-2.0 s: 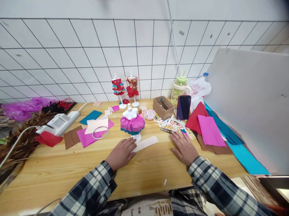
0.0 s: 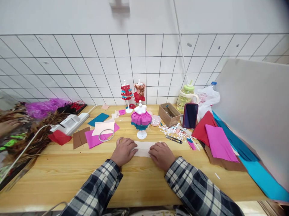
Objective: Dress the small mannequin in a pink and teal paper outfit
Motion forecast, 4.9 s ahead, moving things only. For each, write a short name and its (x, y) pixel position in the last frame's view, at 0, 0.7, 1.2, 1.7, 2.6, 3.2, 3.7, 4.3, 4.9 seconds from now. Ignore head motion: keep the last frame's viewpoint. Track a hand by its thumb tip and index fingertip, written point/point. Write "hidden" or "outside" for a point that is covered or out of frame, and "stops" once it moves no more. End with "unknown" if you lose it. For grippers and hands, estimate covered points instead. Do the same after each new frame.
thin white tape roll: (106, 135) (113, 133) (137, 149) (138, 150) (131, 145) (134, 151) (135, 148) (133, 152) (134, 151)
black thread snips: (174, 139) (174, 139) (173, 139) (153, 143) stops
left hand: (135, 147)/(136, 146) (114, 142)/(115, 141) (132, 158)/(135, 156) (133, 158)/(137, 156) (128, 155)/(131, 154) (136, 161)/(141, 158) (135, 159)/(140, 156) (134, 161)/(139, 158) (132, 162)/(140, 156)
right hand: (151, 154)/(149, 153) (149, 158)/(145, 154) (178, 142)/(177, 140) (157, 145)/(156, 143) (153, 148)/(150, 140) (139, 158)/(140, 150) (142, 154)/(141, 145) (142, 155)/(140, 149) (143, 154)/(142, 150)

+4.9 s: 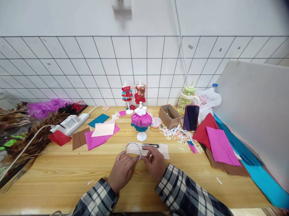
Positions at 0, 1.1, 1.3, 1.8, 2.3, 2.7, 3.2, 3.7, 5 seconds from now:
thin white tape roll: (133, 152) (132, 153) (133, 153) (130, 150) (110, 144) (99, 145) stops
white tape strip: hidden hidden hidden (143, 150) (138, 161) (135, 166) (139, 158) (140, 157) (129, 155)
left hand: (131, 163)/(140, 158) (132, 163)/(139, 159) (134, 165)/(140, 159) (128, 158)/(131, 155) (109, 148)/(111, 148) (118, 154)/(122, 143) (130, 156)/(129, 153) (131, 151)/(132, 153) (127, 151)/(129, 151)
right hand: (143, 156)/(142, 151) (144, 156)/(142, 147) (143, 156)/(141, 153) (151, 149)/(151, 152) (145, 162)/(144, 165) (145, 162)/(145, 165) (152, 156)/(151, 157) (151, 156)/(152, 157) (133, 152)/(132, 150)

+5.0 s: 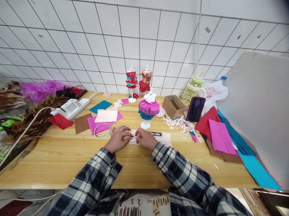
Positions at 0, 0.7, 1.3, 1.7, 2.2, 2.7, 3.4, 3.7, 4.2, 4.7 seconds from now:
thin white tape roll: (103, 130) (103, 130) (103, 130) (103, 130) (103, 130) (104, 129) (129, 136) (126, 131) (145, 140) (144, 138)
left hand: (130, 138)/(133, 137) (133, 140)/(133, 137) (132, 140)/(132, 136) (132, 139)/(131, 136) (129, 134)/(130, 129) (104, 135)/(103, 134) (133, 142)/(134, 139) (130, 137)/(129, 134) (143, 151)/(148, 149) (144, 149)/(149, 146)
right hand: (137, 139)/(135, 137) (137, 140)/(136, 138) (143, 142)/(143, 138) (145, 144)/(148, 138) (153, 144)/(150, 143) (154, 142)/(150, 139) (137, 157)/(136, 142) (141, 152)/(141, 135) (148, 147)/(151, 138) (149, 146)/(152, 146)

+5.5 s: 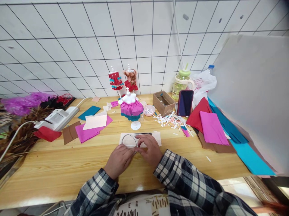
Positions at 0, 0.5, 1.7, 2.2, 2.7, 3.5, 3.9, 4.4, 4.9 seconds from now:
thin white tape roll: (130, 143) (128, 143) (99, 134) stops
white tape strip: hidden hidden hidden (130, 146) (136, 144) (137, 146) (138, 146) (139, 145) (143, 146)
left hand: (133, 154)/(137, 149) (133, 152)/(136, 146) (103, 138)/(98, 132) (121, 146)/(121, 147) (135, 145)/(135, 146) (134, 146)/(135, 146) (134, 146)/(135, 146) (133, 149)/(141, 146) (133, 149)/(141, 147)
right hand: (135, 148)/(138, 147) (137, 145)/(137, 145) (138, 149)/(137, 151) (140, 146)/(139, 147) (136, 146)/(134, 144) (141, 144)/(141, 140) (143, 144)/(143, 141) (142, 144)/(142, 141) (149, 143)/(150, 140)

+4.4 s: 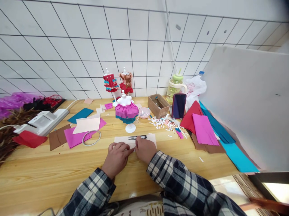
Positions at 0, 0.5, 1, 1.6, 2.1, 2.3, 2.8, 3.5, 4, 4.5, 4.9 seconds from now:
thin white tape roll: (92, 138) (92, 138) (92, 138) (92, 138) (92, 138) (92, 138) (91, 138) (101, 143) (121, 142) (119, 143) (122, 144)
white tape strip: (135, 149) (138, 150) (141, 149) stops
left hand: (128, 153)/(136, 150) (128, 153)/(136, 151) (128, 154)/(138, 150) (128, 155)/(139, 150) (130, 157)/(138, 149) (130, 157)/(138, 149) (94, 147)/(95, 140) (108, 150)/(108, 148) (124, 153)/(128, 152) (123, 154)/(126, 148) (125, 156)/(130, 153)
right hand: (137, 147)/(137, 144) (145, 147)/(146, 144) (144, 147)/(145, 144) (150, 146)/(148, 140) (146, 159)/(143, 147) (151, 155)/(148, 146) (140, 159)/(138, 141) (120, 151)/(120, 141) (126, 151)/(125, 144) (125, 153)/(123, 150) (128, 150)/(126, 138)

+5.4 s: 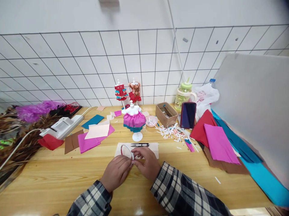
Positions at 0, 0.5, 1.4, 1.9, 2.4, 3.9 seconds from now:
thin white tape roll: (127, 153) (125, 156) (123, 153) (125, 154) (99, 146) (103, 149)
left hand: (130, 165)/(133, 164) (130, 166)/(133, 163) (125, 161)/(127, 158) (126, 162)/(129, 158) (107, 149)/(107, 148) (150, 170)/(155, 159)
right hand: (133, 162)/(132, 153) (133, 162)/(133, 158) (130, 162)/(130, 150) (137, 157)/(135, 158) (145, 152)/(143, 152) (157, 155)/(158, 157)

